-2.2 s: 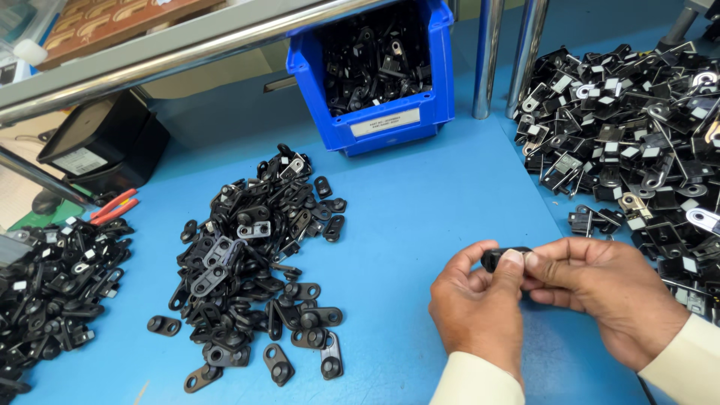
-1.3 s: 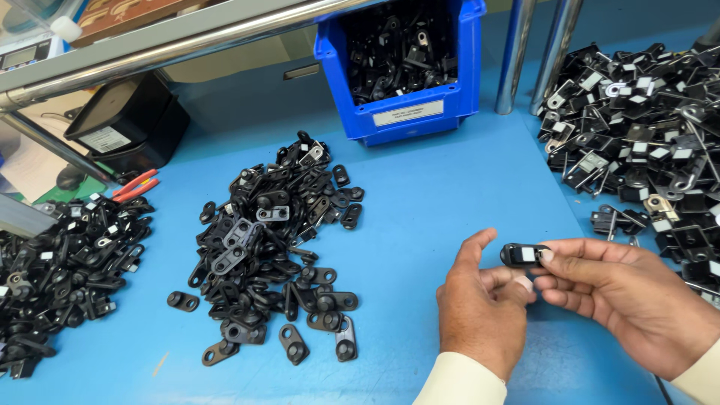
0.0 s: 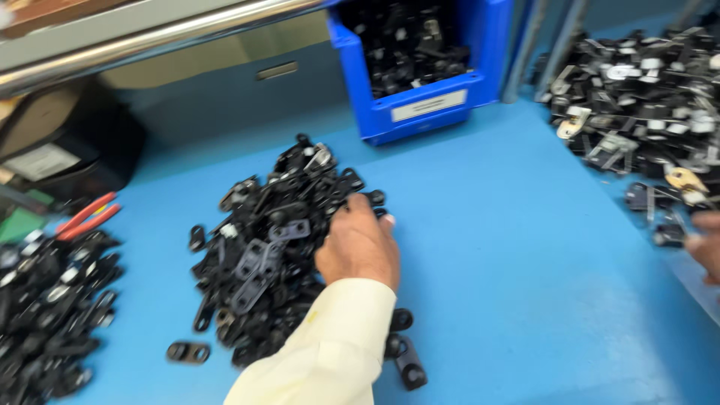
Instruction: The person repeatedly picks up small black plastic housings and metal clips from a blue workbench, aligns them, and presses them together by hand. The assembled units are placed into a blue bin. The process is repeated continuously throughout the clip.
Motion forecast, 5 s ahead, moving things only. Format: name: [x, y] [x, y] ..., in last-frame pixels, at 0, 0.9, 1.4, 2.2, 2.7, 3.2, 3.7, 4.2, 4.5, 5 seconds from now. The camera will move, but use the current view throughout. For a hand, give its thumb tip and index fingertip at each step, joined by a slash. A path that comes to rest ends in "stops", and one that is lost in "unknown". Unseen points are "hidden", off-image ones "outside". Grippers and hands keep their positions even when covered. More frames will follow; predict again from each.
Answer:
black oval plastic housing: hidden [466, 274] [474, 281] [476, 272] [528, 293] [531, 305] [529, 286] [528, 269] [516, 266] [512, 272]
metal clip with black and white block: [671, 233] [568, 244] [581, 264] [569, 266] [542, 286] [537, 293] [528, 285] [532, 274] [522, 272] [518, 280]
left hand: [387, 221]/[363, 214] [450, 268]/[449, 243] [470, 293]/[457, 279] [469, 273]/[463, 263] [511, 273]/[505, 283] [504, 274]/[502, 278] [515, 294]/[511, 285] [524, 294]/[515, 267] [533, 287]/[504, 262] [514, 299]/[504, 275]
right hand: [662, 238]/[679, 223] [569, 245]/[579, 230] [582, 283]/[580, 253] [575, 288]/[577, 258] [552, 287]/[552, 273] [534, 306]/[534, 277] [532, 294]/[525, 284] [555, 274]/[540, 274] [543, 268]/[529, 272] [539, 272]/[527, 271]

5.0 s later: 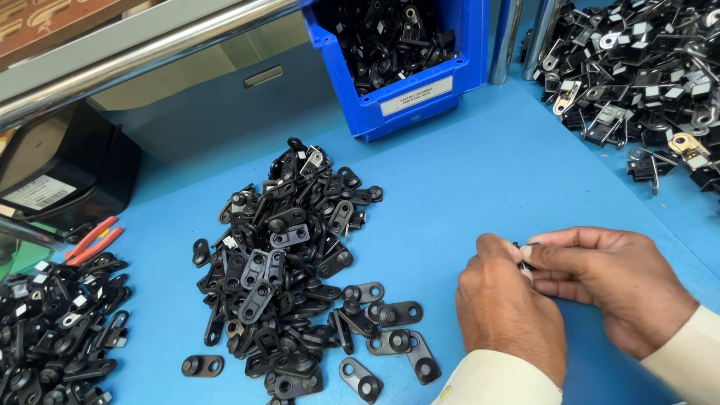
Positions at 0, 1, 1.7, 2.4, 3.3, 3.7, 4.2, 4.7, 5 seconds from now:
black oval plastic housing: [519, 254] [538, 259] [533, 258] [530, 249] [529, 251] [531, 252] [505, 241] [516, 242] [521, 239]
metal clip with black and white block: [525, 261] [542, 263] [536, 258] [534, 250] [534, 253] [538, 252] [505, 240] [517, 243] [521, 240]
left hand: [523, 281]/[510, 258] [543, 279]/[533, 237] [549, 274]/[534, 239] [541, 271]/[527, 236] [538, 271]/[523, 241] [540, 273]/[525, 245] [521, 246]/[491, 231] [531, 249]/[500, 232] [539, 237]/[506, 238]
right hand: [546, 251]/[534, 251] [550, 247]/[553, 268] [552, 249]/[546, 269] [568, 273]/[560, 251] [558, 255]/[546, 266] [559, 258]/[552, 267] [552, 302]/[542, 275] [555, 253]/[543, 259] [564, 255]/[552, 253]

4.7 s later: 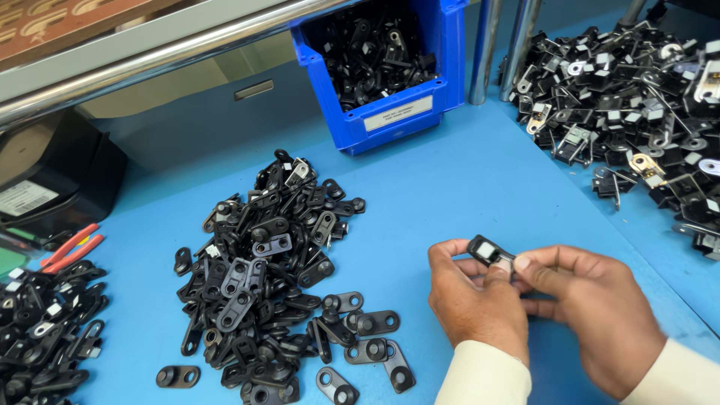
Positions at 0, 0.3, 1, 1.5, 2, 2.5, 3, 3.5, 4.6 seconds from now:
black oval plastic housing: [492, 254] [497, 251] [510, 251] [512, 245] [515, 248] [498, 261] hidden hidden hidden
metal clip with black and white block: [493, 255] [497, 252] [508, 254] [512, 244] [520, 242] [499, 256] hidden hidden hidden
metal clip with black and white block: hidden hidden hidden hidden hidden hidden hidden [541, 174] [529, 232]
left hand: [504, 260]/[476, 244] [511, 249]/[481, 250] [518, 255]/[496, 238] [496, 242]/[500, 248] [528, 272]/[483, 228] [490, 276]/[477, 263] [404, 267]/[398, 250] [366, 229]/[347, 194] [393, 188]/[389, 198]
right hand: [529, 265]/[518, 271] [537, 267]/[526, 265] [543, 252]/[532, 257] [552, 252]/[536, 254] [552, 243]/[538, 252] [523, 248]/[515, 254] [532, 155]/[530, 145] [547, 179]/[545, 167] [534, 247]/[530, 215]

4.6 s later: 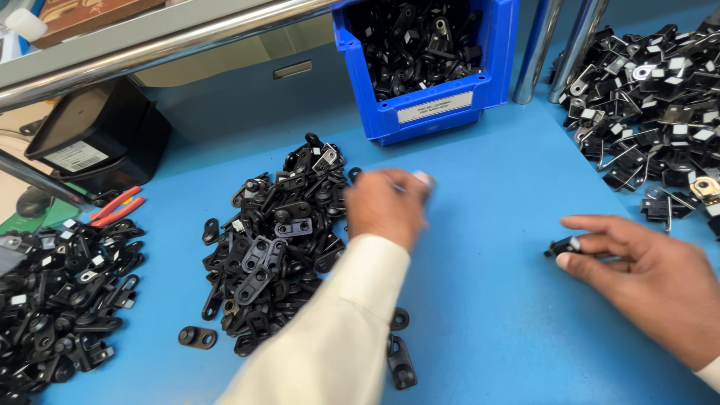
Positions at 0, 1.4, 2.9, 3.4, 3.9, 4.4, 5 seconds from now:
black oval plastic housing: [425, 189] [512, 264] [513, 245] [518, 249] [534, 267] [529, 266] [531, 271]
metal clip with black and white block: [561, 247] [526, 257] [527, 245] [525, 250] [533, 265] [532, 269] [530, 270]
left hand: [420, 185]/[415, 194] [510, 267]/[500, 270] [512, 266]/[494, 238] [519, 265]/[496, 242] [546, 277]/[519, 258] [540, 286]/[511, 247] [545, 280]/[517, 255]
right hand: [564, 264]/[565, 230] [532, 272]/[537, 243] [533, 259]/[533, 244] [541, 244]/[532, 242] [552, 255]/[549, 271] [553, 278]/[551, 272] [565, 287]/[554, 282]

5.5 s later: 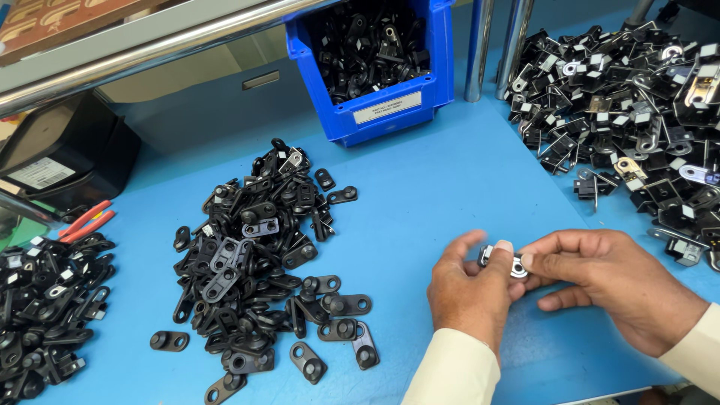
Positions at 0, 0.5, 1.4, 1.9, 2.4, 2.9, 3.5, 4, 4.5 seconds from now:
black oval plastic housing: [503, 262] [503, 257] [520, 264] [525, 261] [518, 258] [537, 252] [508, 251] [536, 254] [520, 260]
metal clip with black and white block: [506, 263] [502, 260] [524, 266] [526, 263] [520, 260] [538, 252] [512, 250] [538, 247] [524, 258]
left hand: [503, 243]/[480, 238] [510, 245]/[491, 242] [515, 257]/[505, 259] [521, 252]/[506, 260] [514, 250]/[496, 255] [521, 248]/[514, 261] [511, 245]/[493, 256] [536, 277]/[500, 237] [524, 268]/[505, 254]
right hand: [537, 257]/[525, 265] [539, 251]/[529, 255] [555, 255]/[547, 255] [550, 265]/[544, 263] [547, 266]/[552, 246] [543, 262]/[545, 246] [580, 253]/[571, 256] [571, 244]/[554, 251] [549, 253]/[542, 249]

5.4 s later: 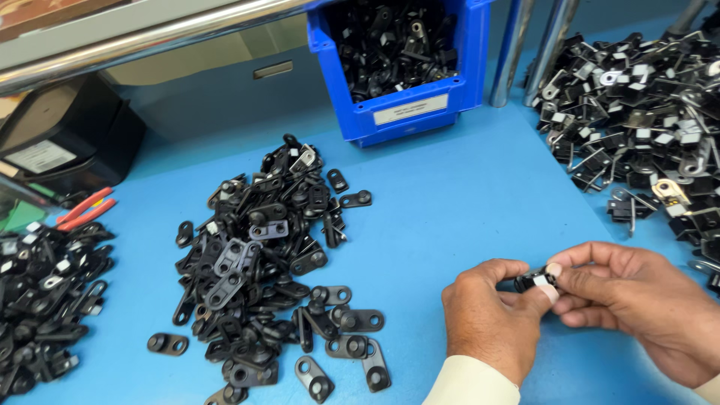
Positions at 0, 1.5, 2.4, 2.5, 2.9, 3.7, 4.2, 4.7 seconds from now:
black oval plastic housing: hidden [387, 282] [445, 273] [441, 273] [458, 280] [511, 302] [540, 305] [536, 304]
metal clip with black and white block: [334, 231] [334, 231] [334, 231] [435, 225] [454, 202] [532, 234] [555, 285] [550, 298]
left hand: [541, 292]/[523, 277] [366, 264]/[366, 258] [453, 276]/[434, 261] [450, 274]/[437, 257] [453, 269]/[445, 263] [493, 289]/[490, 299] [518, 291]/[514, 290] [515, 287]/[514, 294]
right hand: [557, 271]/[553, 273] [374, 225]/[371, 213] [468, 200]/[467, 193] [444, 217]/[440, 201] [457, 213]/[462, 192] [535, 248]/[539, 219] [555, 306]/[556, 281] [548, 316]/[541, 289]

